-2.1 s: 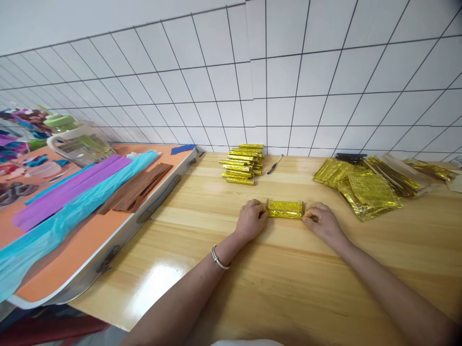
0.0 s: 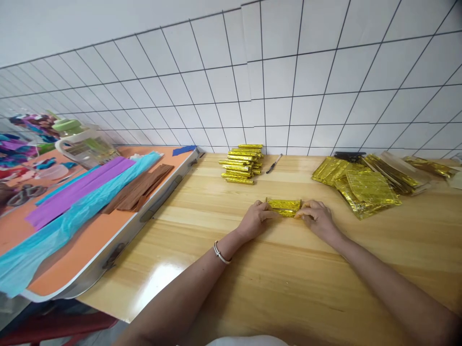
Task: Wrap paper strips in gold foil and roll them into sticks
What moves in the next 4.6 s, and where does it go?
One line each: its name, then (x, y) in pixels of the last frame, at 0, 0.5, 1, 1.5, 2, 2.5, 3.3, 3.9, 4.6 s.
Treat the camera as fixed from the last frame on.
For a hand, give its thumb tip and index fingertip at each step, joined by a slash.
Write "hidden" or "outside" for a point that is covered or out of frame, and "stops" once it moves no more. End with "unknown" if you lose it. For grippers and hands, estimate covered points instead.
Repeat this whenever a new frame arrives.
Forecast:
left hand: (272, 216)/(283, 217) (271, 218)/(284, 214) (274, 227)/(284, 215) (278, 230)/(282, 217) (273, 221)/(274, 221) (274, 216)/(274, 217) (272, 217)/(278, 216) (265, 218)/(268, 219) (265, 221)/(270, 220)
right hand: (307, 216)/(297, 217) (306, 216)/(294, 215) (305, 221)/(294, 218) (297, 224)/(286, 216) (299, 222)/(286, 216) (302, 220)/(292, 214) (309, 218)/(303, 220) (310, 221)/(304, 223) (310, 222)/(302, 221)

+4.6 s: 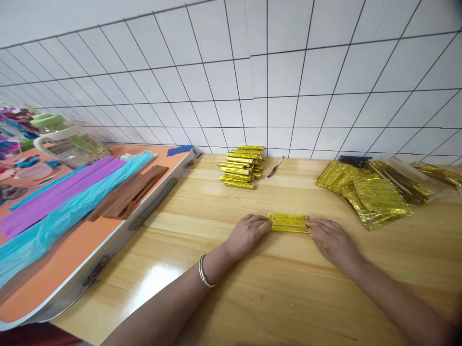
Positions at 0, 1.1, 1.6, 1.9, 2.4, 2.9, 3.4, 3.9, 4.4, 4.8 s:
left hand: (267, 232)/(272, 231) (268, 242)/(273, 241) (260, 244)/(272, 241) (264, 243)/(273, 244) (265, 240)/(271, 240) (267, 226)/(268, 227) (267, 221)/(269, 222) (269, 224)/(267, 225) (265, 223)/(268, 225) (262, 228)/(269, 227)
right hand: (316, 234)/(307, 232) (316, 241)/(309, 240) (315, 241)/(309, 239) (315, 241)/(309, 241) (315, 238)/(310, 238) (312, 227)/(310, 227) (311, 225)/(308, 225) (311, 226)/(309, 223) (314, 230)/(310, 226) (319, 233)/(314, 226)

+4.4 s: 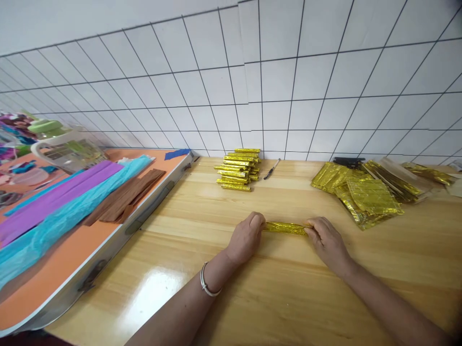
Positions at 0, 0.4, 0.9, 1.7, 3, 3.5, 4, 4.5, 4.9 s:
left hand: (260, 224)/(264, 226) (257, 228)/(264, 228) (265, 224)/(264, 217) (264, 224)/(263, 227) (268, 244)/(278, 236) (296, 259)/(291, 237) (296, 261)/(294, 234) (290, 266)/(283, 232) (287, 258)/(280, 229)
right hand: (308, 230)/(305, 226) (312, 233)/(308, 226) (321, 233)/(317, 229) (318, 233)/(313, 229) (326, 246)/(305, 237) (328, 249)/(306, 238) (294, 249)/(289, 231) (288, 255)/(286, 230) (281, 253)/(284, 228)

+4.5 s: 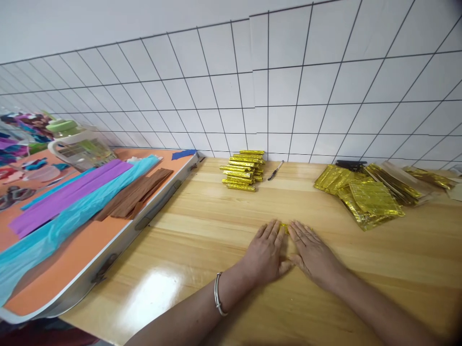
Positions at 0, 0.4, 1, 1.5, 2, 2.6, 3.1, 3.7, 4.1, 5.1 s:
gold foil sheet: (284, 229) (283, 229) (290, 229) (291, 230) (293, 232) (295, 240) (299, 243) (308, 238) (306, 239) (306, 234)
left hand: (294, 263)/(287, 231) (292, 255)/(284, 228) (277, 231)/(278, 230) (278, 229)/(274, 226) (280, 229)/(282, 228) (284, 241)/(286, 245) (280, 241)/(281, 245) (302, 245)/(297, 256) (296, 244)/(290, 255) (291, 233)/(285, 245)
right hand: (291, 253)/(289, 229) (285, 250)/(287, 227) (310, 241)/(303, 230) (307, 233)/(303, 225) (309, 236)/(307, 238) (303, 241)/(298, 246) (311, 241)/(304, 242) (323, 226)/(323, 236) (323, 228)/(323, 237) (326, 230)/(322, 235)

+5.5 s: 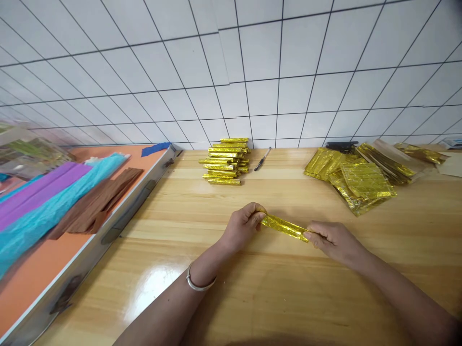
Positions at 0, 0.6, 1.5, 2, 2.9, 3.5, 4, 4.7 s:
gold foil sheet: (284, 227) (305, 268) (305, 268) (281, 227) (275, 231) (283, 229) (294, 244) (287, 230)
left hand: (264, 214)/(265, 218) (282, 240)/(279, 246) (285, 239)/(285, 242) (262, 213)/(261, 221) (262, 212)/(273, 210) (268, 216)/(274, 218) (281, 227)/(285, 229) (275, 222)/(276, 228)
right hand: (307, 235)/(314, 244) (288, 249)/(302, 261) (289, 257)/(296, 264) (299, 238)/(301, 250) (291, 241)/(294, 255) (300, 236)/(306, 249) (294, 238)/(306, 249) (295, 238)/(301, 244)

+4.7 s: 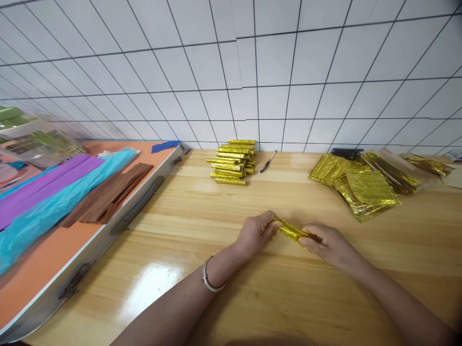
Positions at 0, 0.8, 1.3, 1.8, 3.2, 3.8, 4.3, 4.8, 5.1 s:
gold foil sheet: (292, 232) (290, 229) (290, 225) (289, 232) (289, 227) (288, 225) (294, 222) stops
left hand: (281, 223)/(281, 229) (277, 222)/(276, 232) (273, 218)/(275, 225) (276, 233)/(271, 229) (275, 217)/(269, 227) (271, 213)/(273, 219) (275, 224)/(281, 214) (275, 226)/(273, 203) (272, 228)/(281, 224)
right hand: (300, 239)/(305, 246) (308, 235)/(305, 244) (312, 228)/(308, 236) (307, 236)/(305, 241) (308, 231)/(306, 242) (311, 226)/(306, 235) (319, 222)/(307, 215) (319, 219)/(323, 233) (317, 219)/(322, 232)

